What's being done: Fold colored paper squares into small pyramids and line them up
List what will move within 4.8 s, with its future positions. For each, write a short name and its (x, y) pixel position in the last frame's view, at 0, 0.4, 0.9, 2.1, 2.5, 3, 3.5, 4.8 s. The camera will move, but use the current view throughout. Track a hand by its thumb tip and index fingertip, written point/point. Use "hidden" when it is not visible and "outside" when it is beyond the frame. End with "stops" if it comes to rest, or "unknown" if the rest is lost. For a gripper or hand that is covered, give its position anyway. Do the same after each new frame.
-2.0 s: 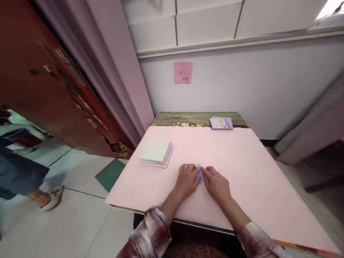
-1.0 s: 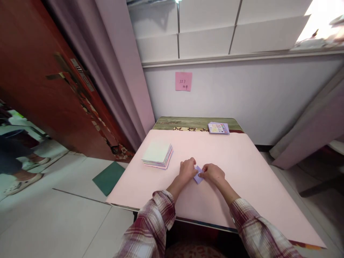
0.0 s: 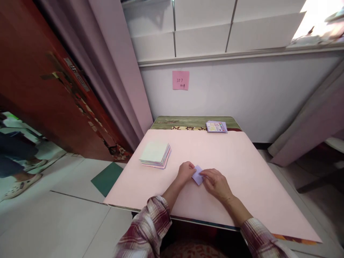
small folded purple paper: (198, 176) (197, 175) (197, 171) stops
left hand: (196, 171)/(195, 170) (192, 171)/(194, 168) (194, 181)/(196, 176) (193, 172)/(193, 173) (190, 171)/(194, 166) (196, 178)/(200, 173) (195, 181)/(199, 173) (196, 183)/(199, 178)
right hand: (207, 178)/(201, 174) (200, 183)/(198, 176) (203, 175)/(201, 176) (200, 171)/(200, 173) (201, 170)/(200, 167) (201, 171)/(194, 167) (202, 172)/(195, 166) (199, 172)/(202, 171)

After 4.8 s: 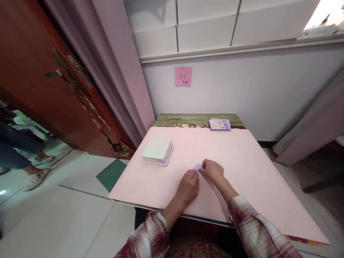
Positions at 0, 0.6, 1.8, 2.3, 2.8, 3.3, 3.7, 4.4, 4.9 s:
small folded purple paper: (197, 168) (204, 167) (210, 177) (210, 177) (210, 176) (208, 174) (205, 172) (204, 177) (205, 174)
left hand: (198, 180)/(201, 175) (193, 176)/(193, 174) (199, 171)/(201, 175) (206, 180)/(207, 181) (206, 180)/(205, 181) (204, 179)/(203, 177) (209, 178)/(205, 179) (207, 179)/(207, 182) (204, 176)/(202, 176)
right hand: (201, 169)/(204, 169) (205, 166)/(206, 169) (212, 175)/(211, 176) (213, 175)/(213, 176) (213, 174)/(213, 175) (211, 176)/(212, 176) (208, 175)/(208, 176) (207, 175)/(204, 171) (209, 173)/(212, 178)

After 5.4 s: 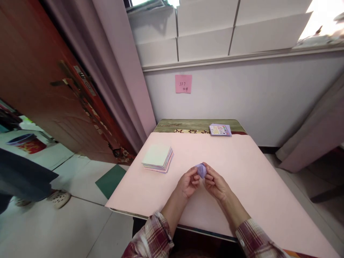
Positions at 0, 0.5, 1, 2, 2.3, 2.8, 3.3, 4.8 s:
left hand: (198, 168)/(197, 168) (202, 170)/(198, 166) (200, 170)/(197, 172) (192, 176)/(201, 174) (194, 179)/(200, 174) (195, 174)/(199, 175) (197, 171)/(196, 173) (195, 175)/(198, 175)
right hand: (207, 168)/(205, 164) (206, 169)/(205, 166) (206, 170)/(205, 170) (204, 177)/(201, 173) (201, 180)/(201, 176) (203, 176)/(201, 177) (203, 172)/(204, 176) (203, 175)/(202, 175)

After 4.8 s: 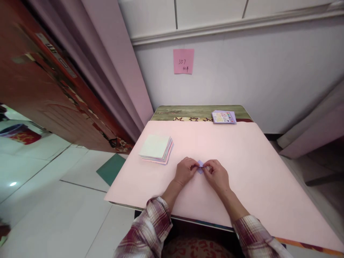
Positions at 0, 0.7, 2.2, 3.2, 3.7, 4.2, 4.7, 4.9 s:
left hand: (197, 167)/(200, 167) (196, 164)/(196, 160) (198, 170)/(201, 165) (202, 162)/(201, 166) (199, 165)/(198, 167) (192, 174)/(198, 174) (195, 171)/(195, 173) (195, 169)/(194, 170)
right hand: (205, 168)/(204, 167) (204, 164)/(204, 166) (205, 166)/(208, 169) (205, 170)/(200, 170) (208, 175)/(201, 169) (204, 175)/(200, 173) (203, 172)/(204, 174) (202, 169)/(204, 172)

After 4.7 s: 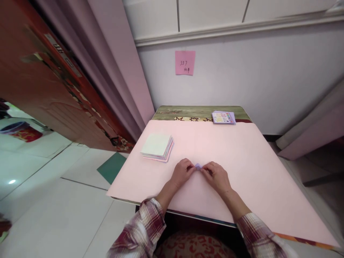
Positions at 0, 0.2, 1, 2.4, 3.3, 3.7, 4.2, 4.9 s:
small folded purple paper: (198, 167) (198, 166) (196, 166) (201, 172) (212, 181) (211, 180) (211, 180) (210, 188)
left hand: (194, 168)/(194, 170) (194, 167)/(194, 168) (191, 166)/(194, 165) (198, 173)/(194, 167) (214, 186)/(207, 185) (216, 189)/(208, 186) (218, 189)/(214, 185) (212, 187)/(212, 189)
right hand: (202, 169)/(203, 171) (201, 167)/(204, 170) (202, 167)/(201, 163) (204, 174)/(206, 167) (218, 182)/(217, 182) (219, 183)/(217, 182) (219, 185)/(218, 181) (214, 184)/(210, 188)

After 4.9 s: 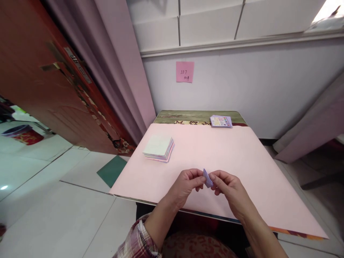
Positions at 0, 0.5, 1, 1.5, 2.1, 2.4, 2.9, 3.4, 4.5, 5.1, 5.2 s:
small folded purple paper: (207, 179) (208, 179) (205, 180) (203, 177) (203, 157) (201, 141) (202, 136) stops
left hand: (209, 178)/(209, 180) (206, 179)/(208, 181) (206, 173)/(203, 180) (205, 174)/(202, 169) (205, 157)/(202, 160) (200, 138)/(199, 142) (199, 135)/(199, 135) (202, 136)/(201, 133) (201, 134)/(200, 132) (201, 136)/(200, 138) (199, 135)/(198, 137)
right hand: (210, 175)/(208, 181) (212, 174)/(216, 183) (208, 174)/(209, 179) (205, 175)/(204, 176) (207, 155)/(208, 159) (202, 139)/(202, 145) (203, 138)/(203, 143) (207, 135)/(208, 132) (204, 136)/(205, 138) stops

